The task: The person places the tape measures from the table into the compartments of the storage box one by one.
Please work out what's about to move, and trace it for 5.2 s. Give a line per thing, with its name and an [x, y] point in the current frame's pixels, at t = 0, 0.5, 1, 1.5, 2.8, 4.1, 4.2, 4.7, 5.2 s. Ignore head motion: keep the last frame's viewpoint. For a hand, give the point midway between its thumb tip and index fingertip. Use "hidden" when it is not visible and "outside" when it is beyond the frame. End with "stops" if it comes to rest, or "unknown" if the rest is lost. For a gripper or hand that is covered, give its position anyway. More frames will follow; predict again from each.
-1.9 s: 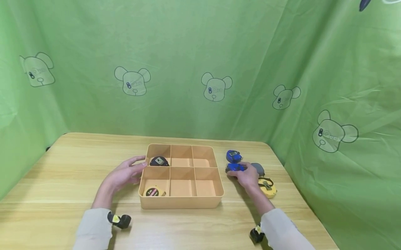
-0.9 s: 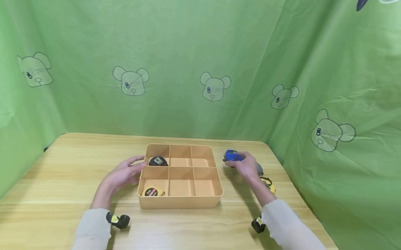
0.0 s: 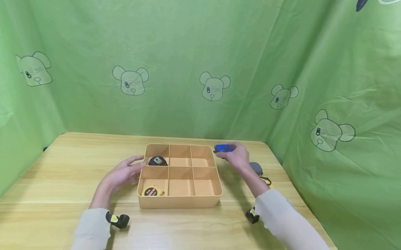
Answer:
blue tape measure with black strap: [224, 149] [214, 146] [204, 144] [195, 144] [182, 150] [180, 155] stops
right hand: [231, 149] [222, 146] [212, 144] [204, 144] [189, 150] [188, 156] stops

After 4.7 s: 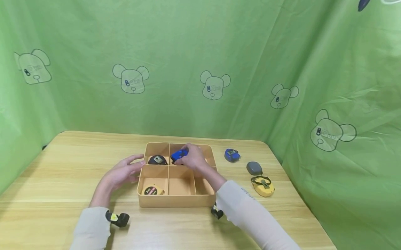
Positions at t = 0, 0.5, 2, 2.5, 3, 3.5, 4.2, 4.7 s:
right hand: [188, 156] [188, 155] [191, 155] [198, 151] [207, 145] [218, 144] [234, 142] [239, 144]

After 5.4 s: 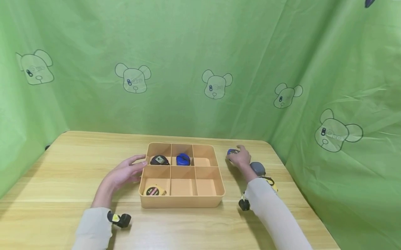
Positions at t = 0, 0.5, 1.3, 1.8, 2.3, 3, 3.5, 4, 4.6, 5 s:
blue tape measure with metal clip: [233, 154] [233, 154] [234, 157] [234, 163] [234, 163] [235, 163] [235, 163] [235, 163] [236, 160] [236, 158]
right hand: [242, 151] [241, 152] [241, 157] [241, 161] [241, 163] [241, 163] [241, 163] [241, 163] [242, 160] [242, 157]

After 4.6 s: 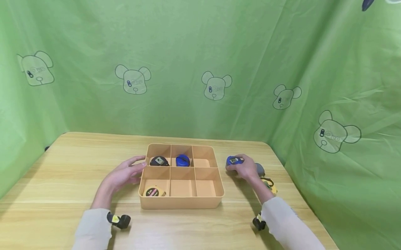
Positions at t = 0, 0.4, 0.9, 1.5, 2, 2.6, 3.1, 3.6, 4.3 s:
blue tape measure with metal clip: [235, 161] [235, 158] [233, 155] [228, 154] [222, 153] [211, 154] [203, 158] [194, 163] [185, 170]
right hand: [241, 161] [241, 158] [239, 155] [233, 154] [228, 153] [217, 155] [207, 159] [199, 166] [191, 171]

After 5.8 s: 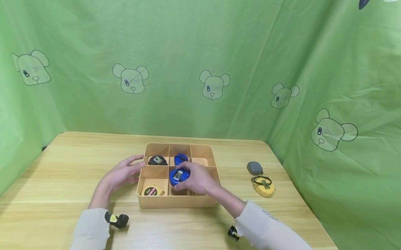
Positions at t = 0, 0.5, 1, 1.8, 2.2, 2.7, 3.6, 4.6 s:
blue tape measure with metal clip: [180, 176] [179, 178] [179, 180] [180, 183] [180, 183] [180, 183] [179, 189] [179, 189]
right hand: [185, 177] [185, 179] [185, 182] [187, 185] [187, 185] [187, 185] [186, 182] [187, 180]

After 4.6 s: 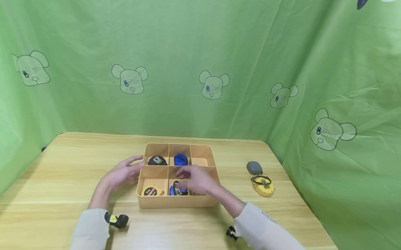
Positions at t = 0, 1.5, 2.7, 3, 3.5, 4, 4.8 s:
right hand: [186, 180] [193, 167] [223, 150] [231, 151] [244, 154] [254, 158] [264, 169]

